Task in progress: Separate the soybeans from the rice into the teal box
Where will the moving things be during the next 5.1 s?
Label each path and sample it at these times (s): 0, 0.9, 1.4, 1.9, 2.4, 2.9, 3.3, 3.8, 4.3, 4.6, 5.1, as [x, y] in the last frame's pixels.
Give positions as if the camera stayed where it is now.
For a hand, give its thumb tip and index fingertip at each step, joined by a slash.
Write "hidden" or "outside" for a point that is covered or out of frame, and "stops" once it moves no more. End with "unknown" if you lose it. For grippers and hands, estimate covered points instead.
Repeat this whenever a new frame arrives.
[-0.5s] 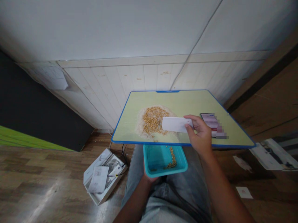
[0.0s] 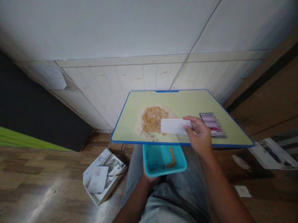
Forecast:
white plastic card: [176, 126] [169, 133] [169, 133] [176, 132] [187, 125] [183, 128] [183, 129] [182, 131] [181, 129] [179, 130] [174, 132]
right hand: [182, 125]/[181, 120] [175, 130]/[175, 125] [174, 129]/[175, 125] [183, 132]/[185, 125] [193, 128]/[197, 121] [190, 129]/[192, 123] [190, 130]/[192, 124] [189, 131]/[190, 125] [188, 129]/[190, 123] [185, 130]/[188, 125] [180, 131]/[182, 126]

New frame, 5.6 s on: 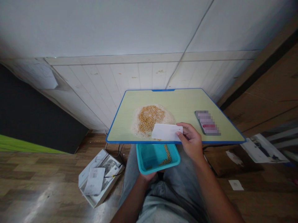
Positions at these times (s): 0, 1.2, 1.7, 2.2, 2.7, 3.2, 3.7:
white plastic card: [167, 133] [177, 127] [178, 123] [175, 125] [174, 126] [172, 125] [169, 128]
right hand: [173, 131]/[174, 127] [182, 129]/[186, 123] [183, 126]/[187, 119] [181, 127]/[183, 120] [180, 127]/[182, 121] [178, 127]/[179, 121] [175, 128]/[176, 123]

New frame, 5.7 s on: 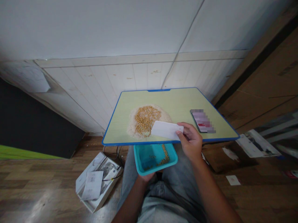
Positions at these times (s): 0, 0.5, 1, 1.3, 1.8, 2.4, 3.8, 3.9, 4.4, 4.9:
white plastic card: [167, 130] [167, 130] [171, 122] [167, 121] [165, 122] [163, 124] [164, 132] stops
right hand: [173, 130]/[175, 126] [173, 131]/[174, 125] [177, 125]/[178, 119] [172, 122]/[172, 118] [171, 124]/[170, 119] [168, 124]/[168, 120] [169, 129]/[169, 125] stops

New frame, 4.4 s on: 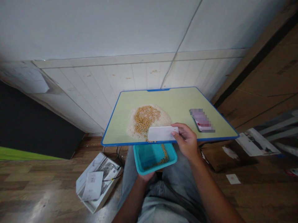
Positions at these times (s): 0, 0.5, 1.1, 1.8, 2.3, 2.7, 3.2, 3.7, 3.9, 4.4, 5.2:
white plastic card: [163, 134] [162, 132] [161, 132] [161, 134] [169, 125] [170, 124] [171, 125] [166, 127] [165, 128] [163, 130] [162, 133]
right hand: [169, 130]/[169, 127] [167, 130]/[167, 126] [167, 131]/[167, 126] [167, 132]/[168, 128] [174, 127]/[176, 122] [176, 126]/[178, 120] [176, 127]/[178, 122] [172, 127]/[172, 123] [171, 128]/[172, 124] [169, 129]/[169, 126] [168, 131]/[169, 127]

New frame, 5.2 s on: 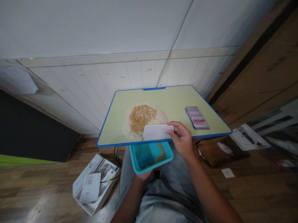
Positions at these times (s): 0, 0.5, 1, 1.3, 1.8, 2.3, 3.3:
white plastic card: [158, 132] [155, 133] [161, 127] [167, 122] [162, 123] [168, 114] [159, 112]
right hand: [164, 130]/[165, 126] [161, 131]/[161, 127] [167, 127]/[169, 122] [172, 124]/[174, 119] [166, 126]/[168, 120] [172, 118]/[174, 111] [165, 113]/[162, 107]

